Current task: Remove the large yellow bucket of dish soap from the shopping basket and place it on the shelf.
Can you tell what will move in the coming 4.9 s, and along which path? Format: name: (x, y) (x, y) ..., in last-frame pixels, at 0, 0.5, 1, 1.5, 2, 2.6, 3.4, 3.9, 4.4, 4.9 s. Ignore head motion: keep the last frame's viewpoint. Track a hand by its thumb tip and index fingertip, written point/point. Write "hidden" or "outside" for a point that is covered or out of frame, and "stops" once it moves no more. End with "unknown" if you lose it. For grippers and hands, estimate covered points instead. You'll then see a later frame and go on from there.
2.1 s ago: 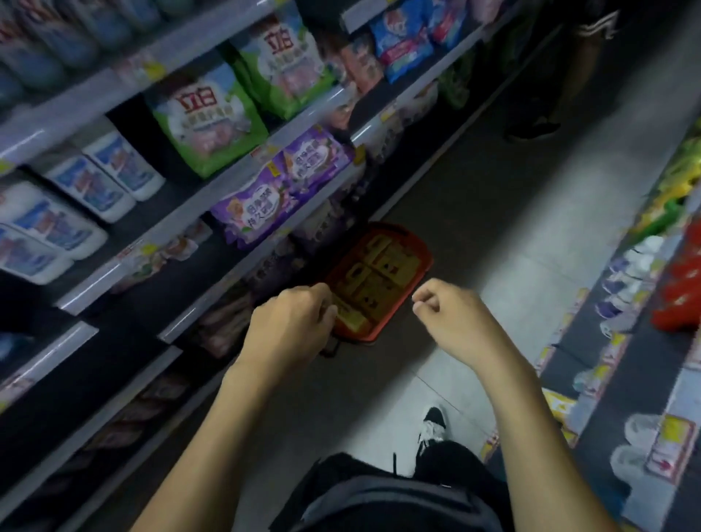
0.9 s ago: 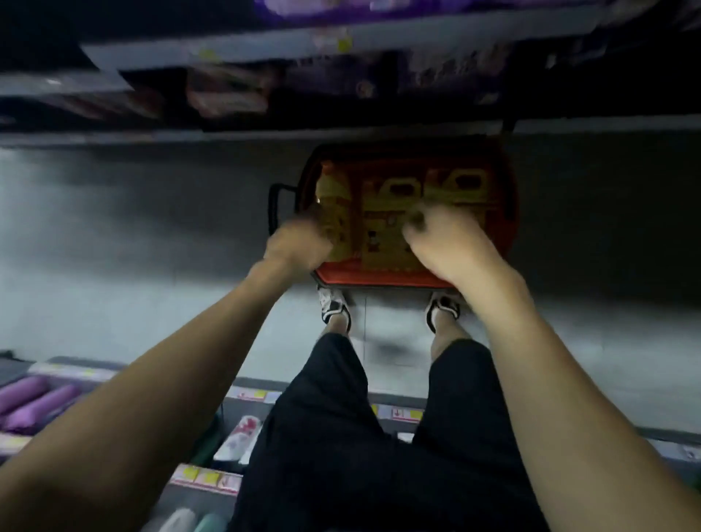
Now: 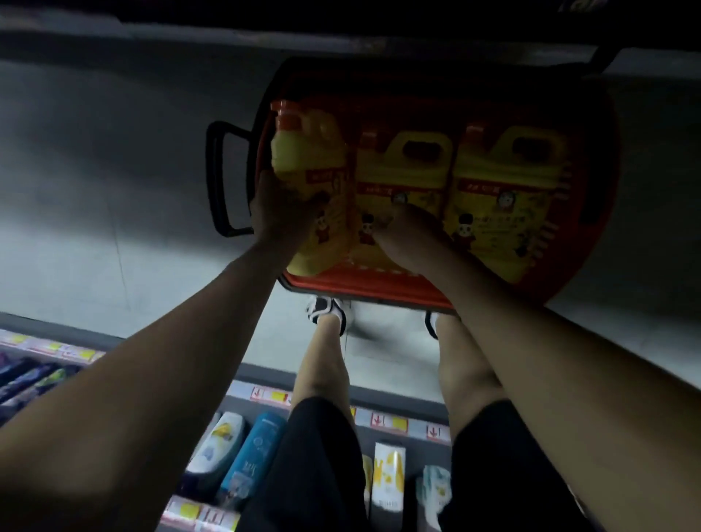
yellow dish soap jug with orange pump: (289, 187) (237, 193) hidden hidden hidden hidden hidden hidden hidden hidden
right hand: (374, 219)/(372, 235) (315, 190)/(280, 261) unknown

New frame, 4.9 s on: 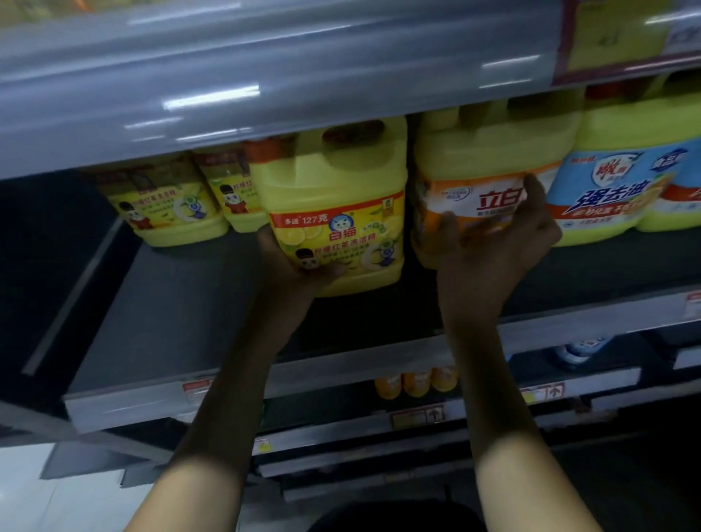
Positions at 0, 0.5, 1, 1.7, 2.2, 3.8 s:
yellow dish soap jug with orange pump: (334, 208) (348, 203) (352, 201) (351, 208) stops
left hand: (340, 269)/(300, 222) (351, 260)/(310, 208) (331, 269)/(317, 237) (425, 403)/(425, 410) outside outside
right hand: (451, 215)/(527, 189) (428, 237)/(513, 193) (436, 258)/(455, 234) (510, 455)/(502, 449) outside outside

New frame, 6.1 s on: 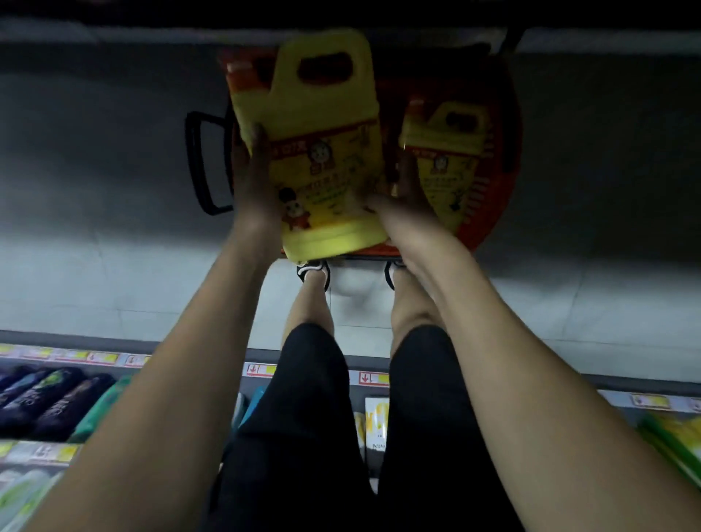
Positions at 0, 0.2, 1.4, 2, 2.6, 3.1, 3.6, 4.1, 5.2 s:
yellow dish soap jug with orange pump: (318, 151) (231, 39) hidden hidden hidden hidden hidden hidden hidden
left hand: (259, 109)/(280, 127) outside/(83, 21) unknown
right hand: (350, 189)/(391, 141) (292, 117)/outside unknown

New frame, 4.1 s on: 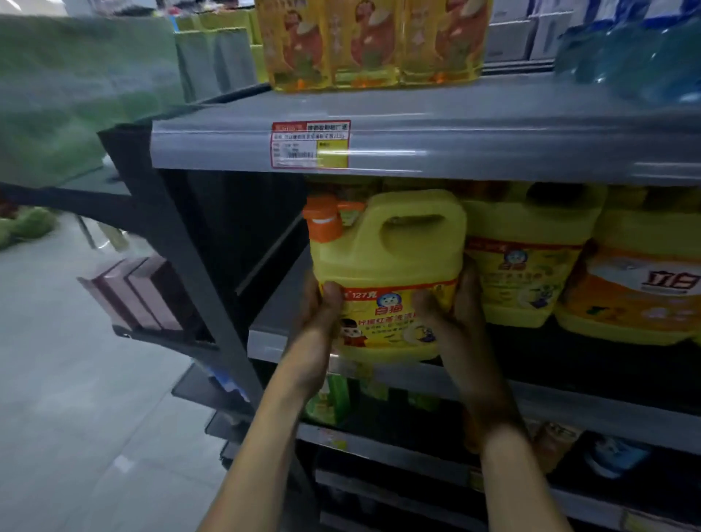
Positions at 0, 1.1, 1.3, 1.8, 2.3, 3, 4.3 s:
yellow dish soap jug with orange pump: (388, 276) (390, 245) (395, 241) (399, 239) (400, 253) stops
left hand: (344, 277)/(343, 253) (398, 300)/(354, 238) (402, 293)/(359, 233) (389, 288)/(346, 232) (368, 350)/(373, 336) outside unknown
right hand: (413, 285)/(443, 242) (486, 306)/(563, 279) (485, 304)/(564, 280) (496, 309)/(555, 278) (444, 389)/(464, 369) unknown

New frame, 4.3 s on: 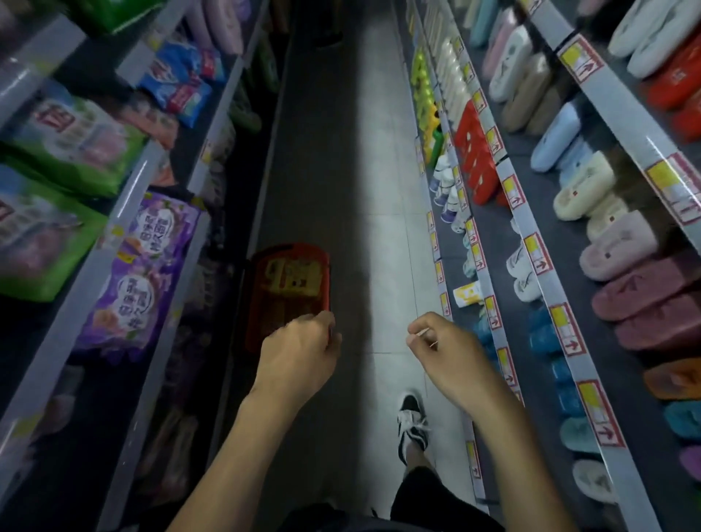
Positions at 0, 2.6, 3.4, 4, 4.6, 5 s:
yellow dish soap jug with orange pump: (294, 276) (272, 287) (74, 352) outside hidden hidden
left hand: (339, 329)/(333, 326) (255, 261)/(253, 270) (142, 260)/(91, 310) unknown
right hand: (410, 334)/(406, 335) (275, 247)/(264, 243) (144, 222)/(47, 217) outside unknown

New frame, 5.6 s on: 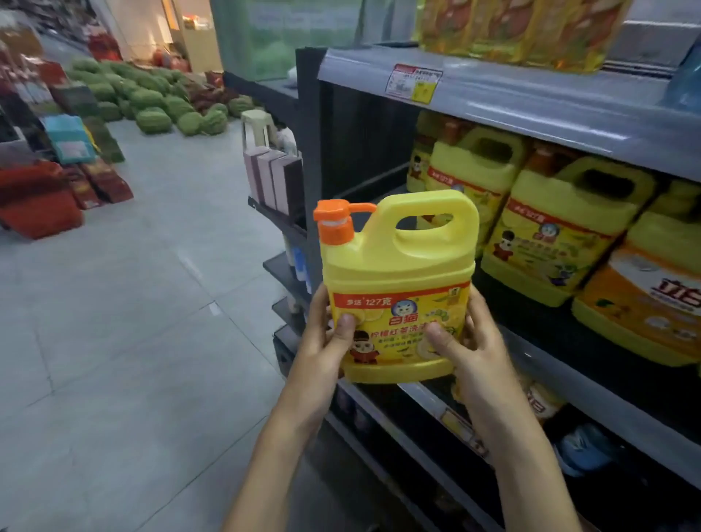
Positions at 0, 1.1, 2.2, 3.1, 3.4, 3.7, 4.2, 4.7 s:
yellow dish soap jug with orange pump: (400, 287) (407, 181) (380, 158) (383, 154) (384, 153) (386, 151) hidden hidden
left hand: (357, 306)/(349, 275) (376, 182)/(387, 168) (393, 194)/(361, 151) unknown
right hand: (425, 324)/(447, 271) (411, 214)/(453, 200) (444, 224)/(492, 206) unknown

